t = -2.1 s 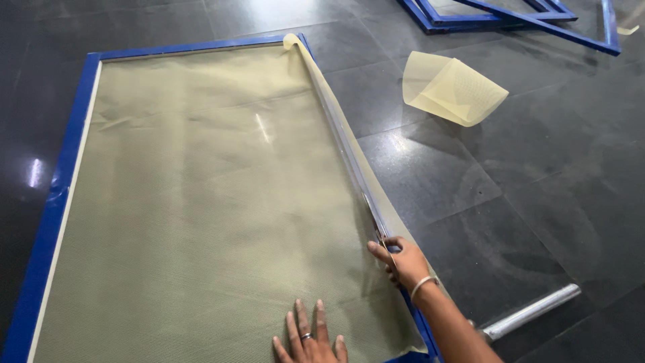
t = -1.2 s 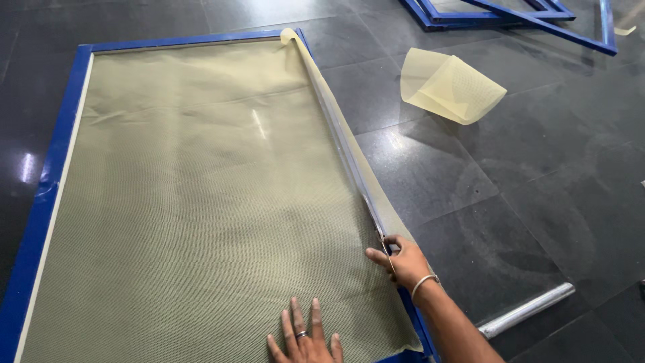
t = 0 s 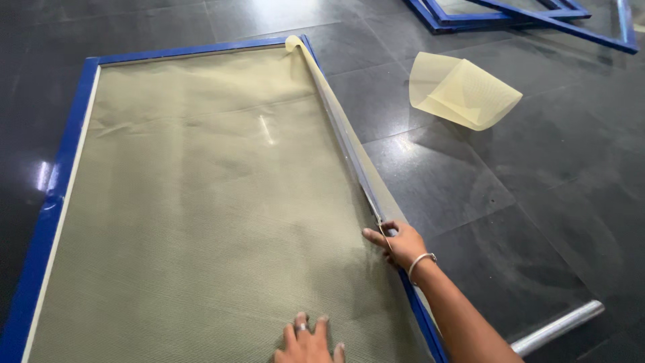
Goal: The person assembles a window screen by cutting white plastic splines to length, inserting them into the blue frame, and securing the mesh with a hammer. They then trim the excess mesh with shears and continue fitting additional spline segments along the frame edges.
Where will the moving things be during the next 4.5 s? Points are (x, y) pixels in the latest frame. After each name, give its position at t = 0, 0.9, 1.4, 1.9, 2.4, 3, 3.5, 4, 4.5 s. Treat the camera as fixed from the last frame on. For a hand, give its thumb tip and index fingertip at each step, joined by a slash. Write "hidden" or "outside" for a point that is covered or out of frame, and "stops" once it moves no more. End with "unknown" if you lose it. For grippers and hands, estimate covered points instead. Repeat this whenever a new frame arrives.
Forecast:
large metal shears: (380, 222) (379, 215) (376, 207) (372, 195) (365, 186) (360, 168) (355, 157) (351, 149) (347, 142)
left hand: (341, 350)/(322, 320) (247, 215)/(225, 195) stops
right hand: (362, 233)/(379, 230) (360, 227)/(380, 222) (359, 221)/(378, 216) (355, 211)/(372, 206) (348, 200)/(368, 196) (344, 186)/(368, 176) (341, 177)/(363, 165) (337, 167)/(360, 154) (331, 157)/(354, 148)

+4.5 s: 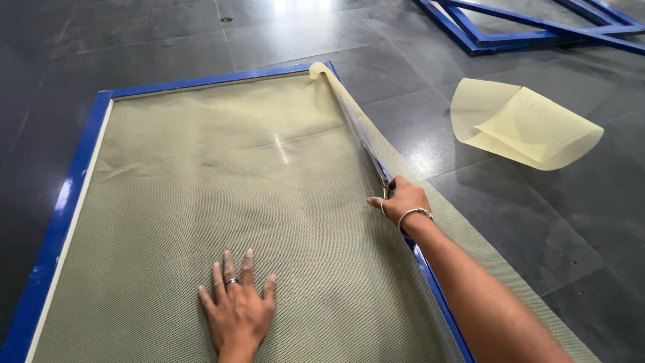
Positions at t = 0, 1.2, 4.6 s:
large metal shears: (385, 183) (371, 153) (334, 84)
long narrow strip of yellow mesh: (435, 200) (435, 200) (412, 139)
left hand: (272, 276)/(245, 249) (272, 286)/(246, 263) unknown
right hand: (367, 201)/(393, 189) (356, 176)/(382, 166) (324, 107)/(346, 93)

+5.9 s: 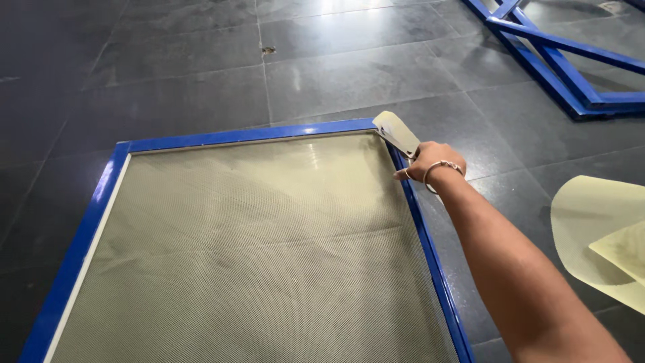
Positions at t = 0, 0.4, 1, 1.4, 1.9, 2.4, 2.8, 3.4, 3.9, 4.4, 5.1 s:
large metal shears: (407, 152) (409, 153) (540, 288) outside outside stops
long narrow strip of yellow mesh: (433, 169) (432, 170) outside stops
right hand: (394, 179)/(418, 164) (403, 180)/(422, 158) (526, 319)/(559, 298) outside outside outside outside outside outside outside outside

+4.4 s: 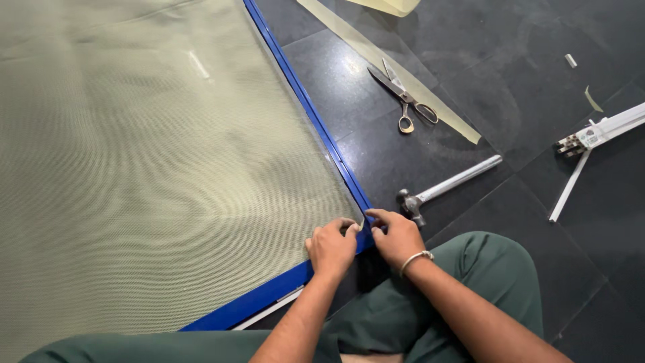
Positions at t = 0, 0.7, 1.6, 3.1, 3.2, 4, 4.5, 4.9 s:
left hand: (356, 227)/(353, 226) (356, 226)/(354, 224) (367, 249)/(356, 228) (353, 244)/(354, 226) (356, 239)/(349, 221) (359, 221)/(348, 222) (371, 241)/(348, 227) (369, 242)/(349, 222)
right hand: (371, 230)/(364, 212) (364, 229)/(360, 220) (362, 221)/(375, 210) stops

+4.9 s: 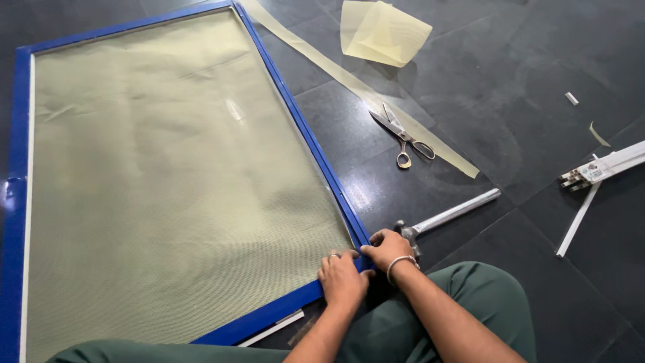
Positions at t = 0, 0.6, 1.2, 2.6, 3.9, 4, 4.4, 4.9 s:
long white plastic spline: (262, 335) (262, 335) (262, 335) hidden outside outside outside outside
flat knife with brown handle: hidden (329, 318) (329, 318) (329, 318) (329, 318) (329, 318) (329, 318) (332, 340)
blue window frame with mesh: (169, 143) (169, 143) (169, 143) (169, 143) (184, 138) (180, 139) (207, 142) (207, 138)
left hand: (372, 273)/(353, 253) (334, 298)/(311, 279) (339, 298)/(312, 279) (279, 276)/(263, 252) outside outside outside (168, 337)/(172, 325)
right hand: (362, 250)/(373, 241) (381, 267)/(360, 254) (386, 273)/(366, 255) (494, 225)/(510, 209) (305, 272)/(295, 252) (309, 267)/(299, 255) (352, 240)/(348, 234) (330, 314)/(330, 299)

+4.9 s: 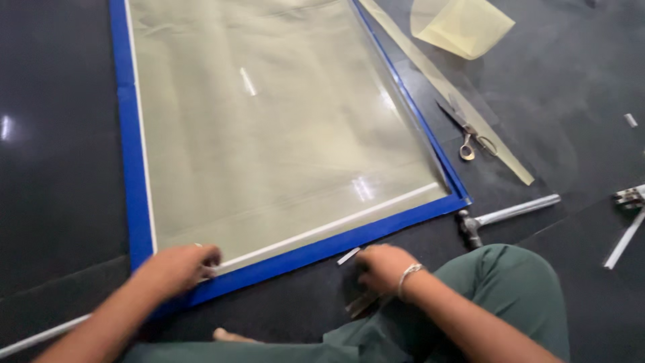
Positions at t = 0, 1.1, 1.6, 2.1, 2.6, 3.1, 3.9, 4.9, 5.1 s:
long white plastic spline: (156, 292) (178, 287) (150, 297) (149, 288) hidden hidden hidden (227, 257) (260, 258)
flat knife with brown handle: (365, 300) (348, 228) (340, 231) (227, 245) (186, 263) (188, 264) hidden (395, 183) (424, 172)
left hand: (210, 273)/(212, 264) (233, 264)/(242, 257) (266, 264)/(264, 259) (294, 253)/(289, 241) unknown
right hand: (364, 277)/(364, 264) (346, 243)/(344, 223) (344, 253)/(343, 227) (225, 248)/(237, 235) (208, 267)/(213, 245) (200, 270)/(208, 246) (187, 273)/(195, 266) (398, 189)/(394, 185) (419, 186)/(422, 176)

